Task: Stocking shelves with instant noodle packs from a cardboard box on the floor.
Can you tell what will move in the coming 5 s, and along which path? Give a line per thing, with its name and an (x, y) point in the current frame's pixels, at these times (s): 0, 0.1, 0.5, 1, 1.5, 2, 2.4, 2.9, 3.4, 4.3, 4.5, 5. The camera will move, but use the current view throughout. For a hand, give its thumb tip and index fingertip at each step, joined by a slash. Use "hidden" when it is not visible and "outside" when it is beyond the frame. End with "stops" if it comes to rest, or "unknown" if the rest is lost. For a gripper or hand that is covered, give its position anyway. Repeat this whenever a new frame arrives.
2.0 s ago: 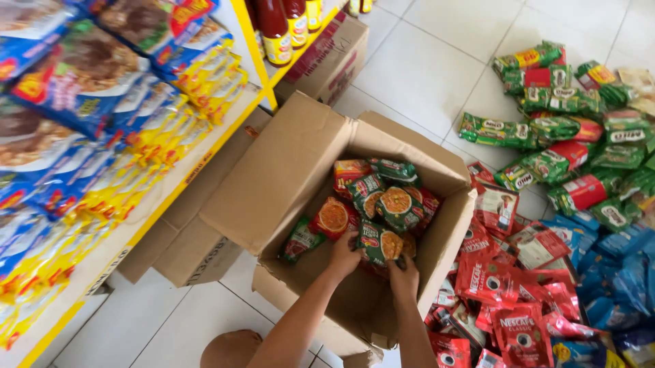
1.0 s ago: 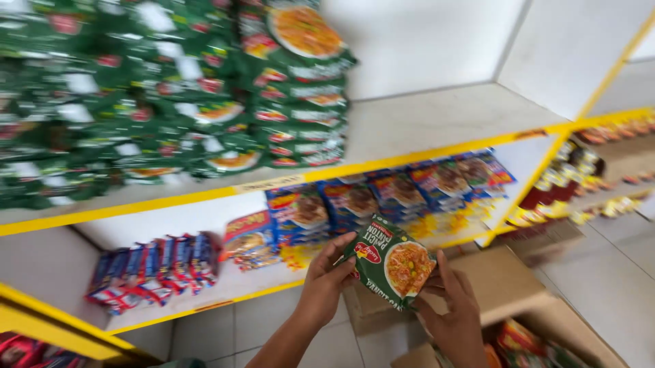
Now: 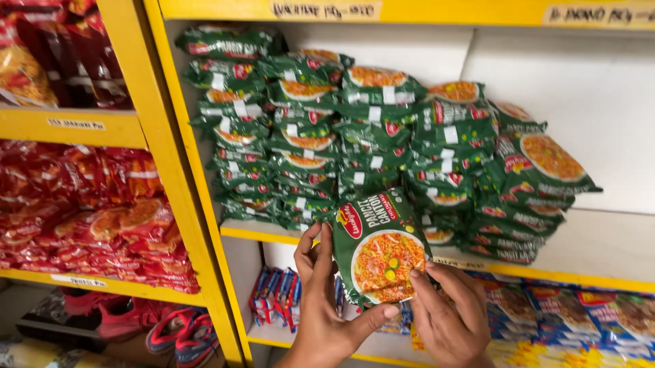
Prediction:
green Pancit Canton noodle pack: (379, 250) (373, 221) (372, 87) (375, 57) (371, 58) (388, 56) stops
left hand: (396, 307)/(323, 223) (389, 275)/(317, 194) (372, 129)/(323, 77) (371, 66)/(347, 32) (360, 66)/(344, 38) (352, 94)/(332, 58) (399, 206)/(371, 169) outside/(509, 348) outside outside outside outside
right hand: (417, 283)/(416, 272) (412, 257)/(410, 246) (404, 138)/(404, 110) (391, 95)/(395, 60) (382, 92)/(389, 52) (409, 118)/(439, 74) (472, 210)/(517, 168) outside outside outside outside outside

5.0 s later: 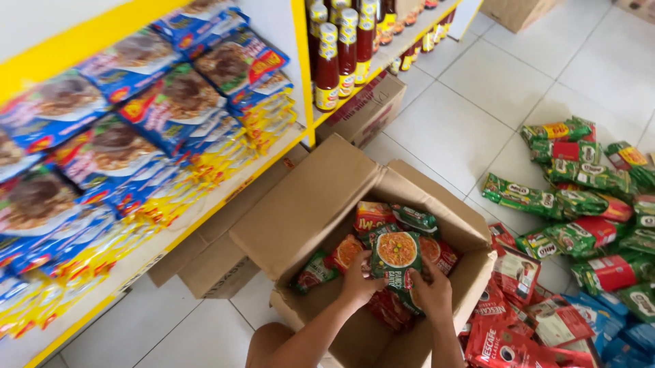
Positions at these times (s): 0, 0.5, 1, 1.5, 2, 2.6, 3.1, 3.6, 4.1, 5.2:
green Pancit Canton noodle pack: (396, 261) (333, 268) (203, 337) outside hidden hidden hidden hidden hidden hidden
left hand: (388, 282)/(372, 255) (321, 261)/(317, 251) (212, 332)/(200, 301) outside unknown
right hand: (412, 270)/(422, 256) (350, 276)/(355, 249) (237, 359)/(225, 328) outside unknown

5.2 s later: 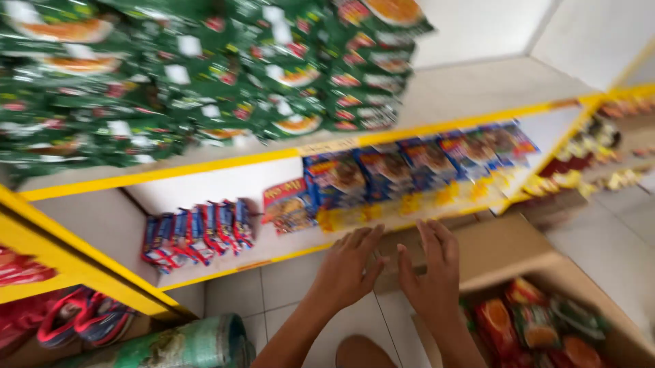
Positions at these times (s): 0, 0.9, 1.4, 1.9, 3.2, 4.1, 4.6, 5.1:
green Pancit Canton noodle pack: hidden (574, 365) outside outside (485, 274) (297, 147) outside outside
left hand: (381, 258)/(376, 223) (533, 342)/(524, 317) (539, 350)/(529, 341) (534, 361)/(528, 353) (467, 280)/(448, 248) (247, 173)/(220, 127) outside outside
right hand: (403, 248)/(420, 221) (537, 364)/(563, 355) outside outside (506, 297)/(513, 277) (338, 184)/(332, 155) outside outside

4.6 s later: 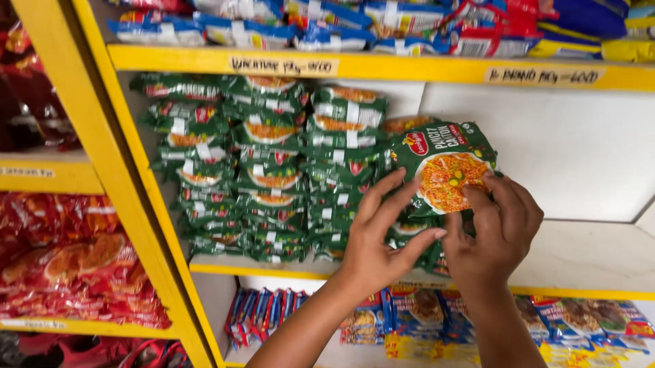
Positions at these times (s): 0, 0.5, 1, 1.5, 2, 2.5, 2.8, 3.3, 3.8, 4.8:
green Pancit Canton noodle pack: (442, 169) (424, 127) (420, 125) (420, 126) (427, 131) stops
left hand: (432, 228)/(410, 180) (395, 159)/(406, 126) (391, 147)/(396, 117) (403, 151)/(399, 123) (409, 182)/(385, 146) (492, 351)/(463, 301) outside outside outside outside
right hand: (458, 209)/(467, 192) (426, 160)/(441, 141) (415, 157)/(428, 131) (420, 159)/(446, 113) (466, 183)/(517, 142) (561, 352)/(633, 326) outside outside outside outside

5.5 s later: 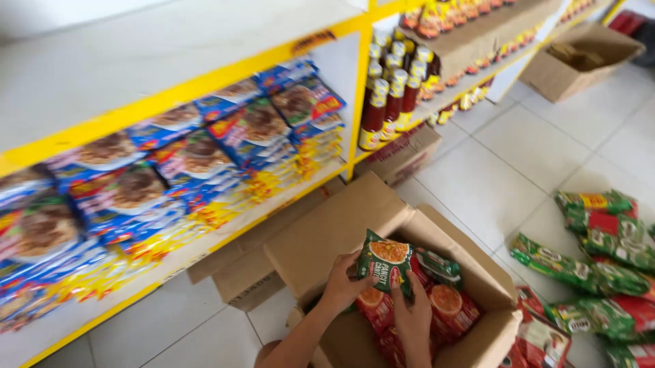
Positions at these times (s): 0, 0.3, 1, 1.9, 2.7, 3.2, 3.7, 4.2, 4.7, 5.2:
green Pancit Canton noodle pack: (386, 264) (338, 259) outside hidden hidden hidden hidden hidden hidden hidden
left hand: (375, 280)/(359, 251) (328, 277)/(308, 244) outside unknown
right hand: (395, 287)/(408, 273) (347, 289)/(364, 261) outside unknown

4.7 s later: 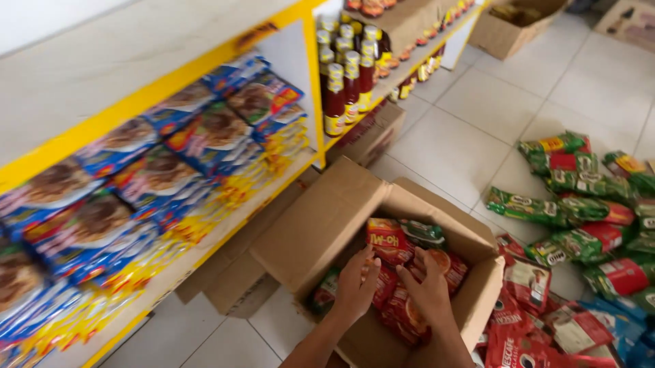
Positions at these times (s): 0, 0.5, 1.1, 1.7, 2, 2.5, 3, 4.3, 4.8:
green Pancit Canton noodle pack: (422, 233) (422, 233) (416, 245) (401, 250) (365, 241) (232, 219) outside hidden hidden
left hand: (377, 261)/(370, 245) (412, 248)/(404, 244) (416, 252)/(403, 246) (379, 237)/(374, 236) (343, 233)/(340, 229) (174, 265)/(152, 233) unknown
right hand: (399, 267)/(419, 248) (433, 256)/(450, 246) (434, 266)/(432, 253) (420, 249)/(419, 234) (385, 252)/(391, 229) (270, 252)/(259, 229) unknown

